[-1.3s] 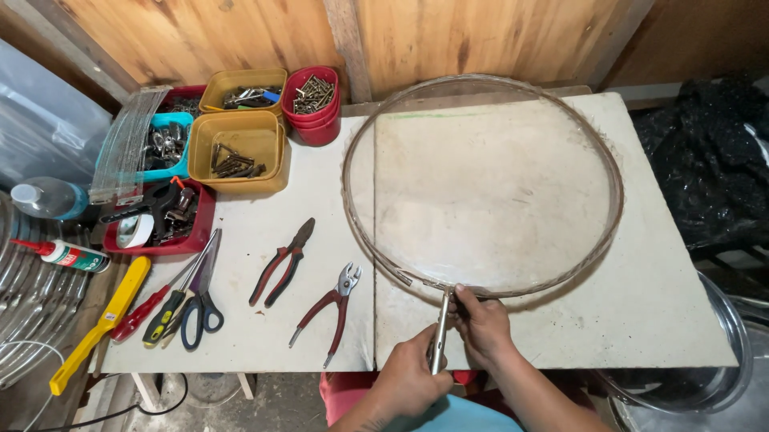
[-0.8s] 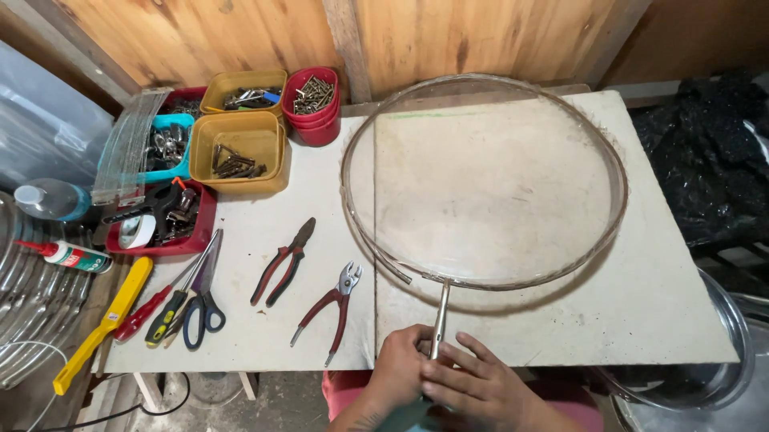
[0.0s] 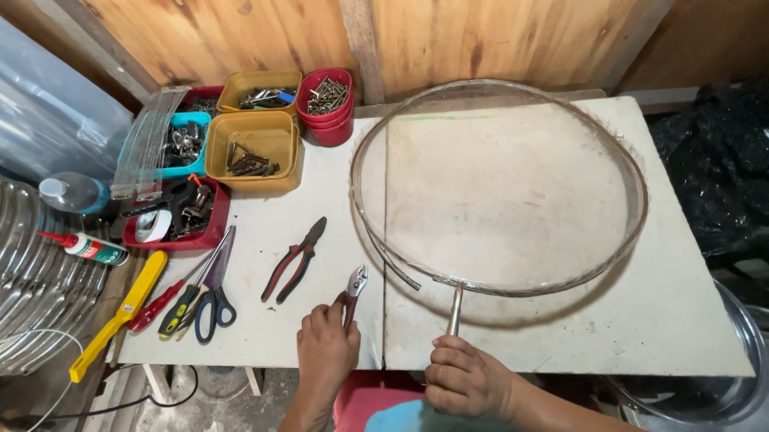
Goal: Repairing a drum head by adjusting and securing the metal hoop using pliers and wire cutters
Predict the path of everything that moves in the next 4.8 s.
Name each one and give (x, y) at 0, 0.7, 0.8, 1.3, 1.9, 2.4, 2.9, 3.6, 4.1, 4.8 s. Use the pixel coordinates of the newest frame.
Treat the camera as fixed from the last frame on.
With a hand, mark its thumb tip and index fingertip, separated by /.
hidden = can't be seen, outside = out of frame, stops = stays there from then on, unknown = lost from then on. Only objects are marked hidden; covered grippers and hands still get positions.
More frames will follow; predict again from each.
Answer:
clear drum head with metal hoop: (499, 187) (495, 194) (496, 195) (501, 199) (501, 198) (508, 193) (515, 196) (519, 198) (522, 199) (525, 202)
silver locking pliers: (454, 326) (456, 333) (457, 335) (461, 339) (457, 340) (455, 336) (453, 341) stops
red-handled pliers with silver jaws: (347, 306) (425, 331) (426, 331) (428, 330) (425, 331) (408, 327) (416, 330) (402, 329) (412, 330) (421, 334)
left hand: (351, 329)/(338, 307) (426, 359)/(439, 344) (427, 358)/(442, 348) (422, 350)/(443, 344) (421, 350)/(432, 349) (402, 360)/(415, 354) (408, 358)/(397, 361) (401, 359)/(401, 365) (408, 357)/(396, 356) (427, 352)/(406, 361)
right hand: (428, 392)/(432, 393) (433, 402)/(431, 407) (433, 402)/(433, 408) (423, 399)/(441, 416) (420, 394)/(435, 414) (432, 402)/(430, 407) (427, 403)/(427, 409) (421, 394)/(421, 398) stops

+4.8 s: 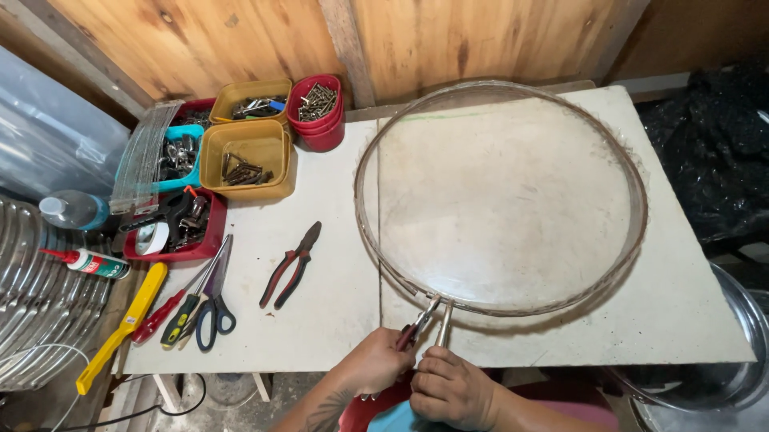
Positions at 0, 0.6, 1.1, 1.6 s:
clear drum head with metal hoop: (501, 197) (500, 199) (492, 202) (488, 207)
silver locking pliers: (442, 340) (443, 339) (431, 343) (385, 338)
red-handled pliers with silver jaws: (411, 332) (359, 326) (344, 311) (344, 311)
left hand: (421, 350)/(400, 360) (352, 349)/(353, 349) (432, 335)/(449, 358) (389, 364)/(398, 327)
right hand: (415, 391)/(416, 397) (415, 393)/(417, 397) (418, 392)/(401, 390) (596, 310)/(618, 305)

